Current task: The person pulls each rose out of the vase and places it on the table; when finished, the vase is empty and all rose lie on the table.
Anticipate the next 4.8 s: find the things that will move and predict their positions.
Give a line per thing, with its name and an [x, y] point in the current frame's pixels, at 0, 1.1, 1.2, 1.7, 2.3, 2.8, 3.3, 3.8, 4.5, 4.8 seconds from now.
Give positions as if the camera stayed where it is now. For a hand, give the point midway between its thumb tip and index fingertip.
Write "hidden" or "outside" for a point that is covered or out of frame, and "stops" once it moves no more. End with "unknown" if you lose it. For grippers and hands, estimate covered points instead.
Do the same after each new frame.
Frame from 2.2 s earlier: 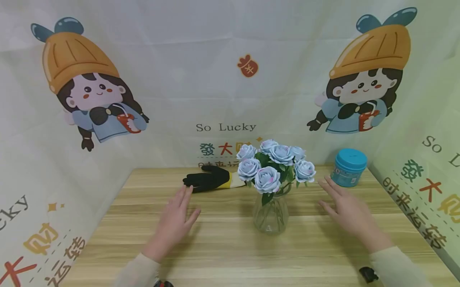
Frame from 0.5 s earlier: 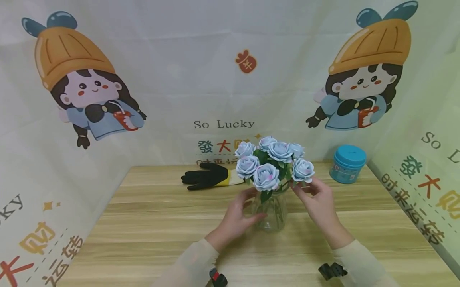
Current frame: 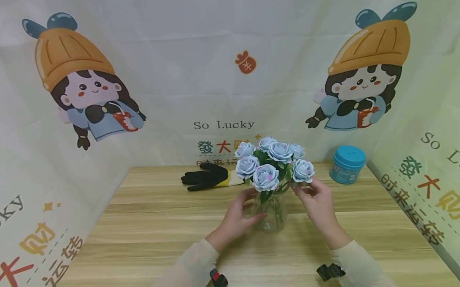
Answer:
light blue rose: [303, 171] [312, 151] [312, 150] [328, 138] [358, 116] [411, 113] [403, 127] [368, 157] [369, 180] [371, 187]
right hand: [284, 178] [290, 165] [291, 164] [302, 153] [324, 140] [362, 137] [368, 152] [357, 179] [363, 196] [366, 201]

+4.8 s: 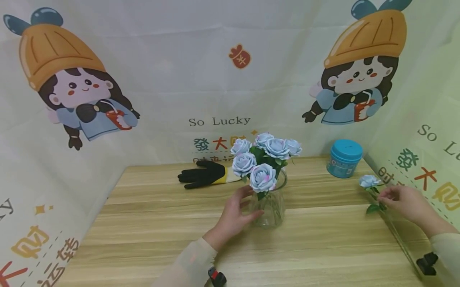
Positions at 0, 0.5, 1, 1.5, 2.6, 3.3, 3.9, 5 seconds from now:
light blue rose: [293, 147] [293, 147] [293, 147] [293, 147] [293, 147] [291, 147] [295, 142] [313, 119]
right hand: [363, 195] [361, 200] [353, 193] [316, 184] [279, 165] [274, 163] [278, 159] [292, 139]

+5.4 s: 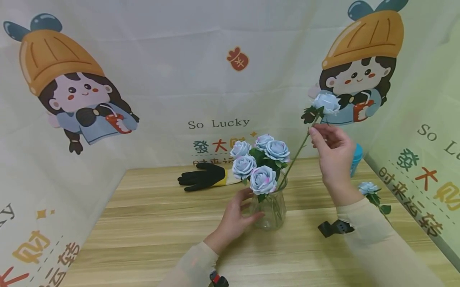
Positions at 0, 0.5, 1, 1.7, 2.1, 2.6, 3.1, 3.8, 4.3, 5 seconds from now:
light blue rose: [326, 103] [360, 90] [360, 111] [354, 150] [348, 171] [345, 186] [344, 189] stops
right hand: [301, 128] [327, 116] [332, 136] [342, 170] [340, 188] [339, 198] [339, 201] [338, 200] [310, 193] [273, 192]

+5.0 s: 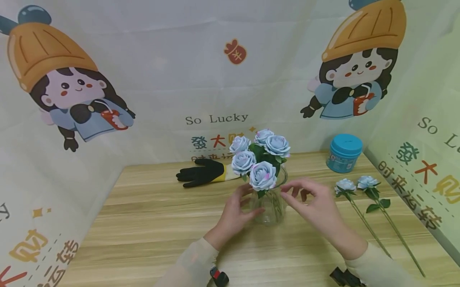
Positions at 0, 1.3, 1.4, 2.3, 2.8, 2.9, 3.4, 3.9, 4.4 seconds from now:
light blue rose: [262, 175] [263, 173] [263, 172] [271, 159] [276, 148] [277, 146] [289, 134] [304, 118] [333, 97]
right hand: [273, 188] [264, 181] [264, 180] [266, 173] [269, 165] [270, 163] [276, 153] [286, 141] [306, 125]

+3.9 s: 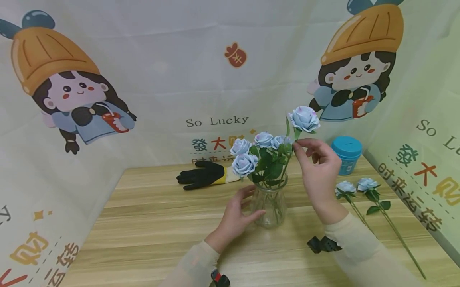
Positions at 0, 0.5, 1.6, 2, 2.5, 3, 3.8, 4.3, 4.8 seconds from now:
light blue rose: [304, 120] [332, 99] [336, 125] [325, 153] [320, 175] [316, 185] [315, 188] stops
right hand: [286, 143] [306, 127] [324, 150] [318, 172] [315, 189] [313, 197] [311, 201] [312, 200] [304, 196]

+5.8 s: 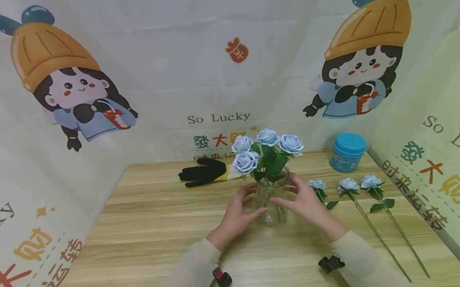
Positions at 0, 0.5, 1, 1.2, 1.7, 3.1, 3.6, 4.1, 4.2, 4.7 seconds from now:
light blue rose: [246, 163] [246, 163] [246, 163] [246, 163] [245, 162] [256, 173] [250, 165] [246, 162] stops
left hand: [255, 191] [255, 192] [244, 179] [239, 173] [243, 172] [249, 175] [246, 172] [246, 173] [246, 174] [246, 177]

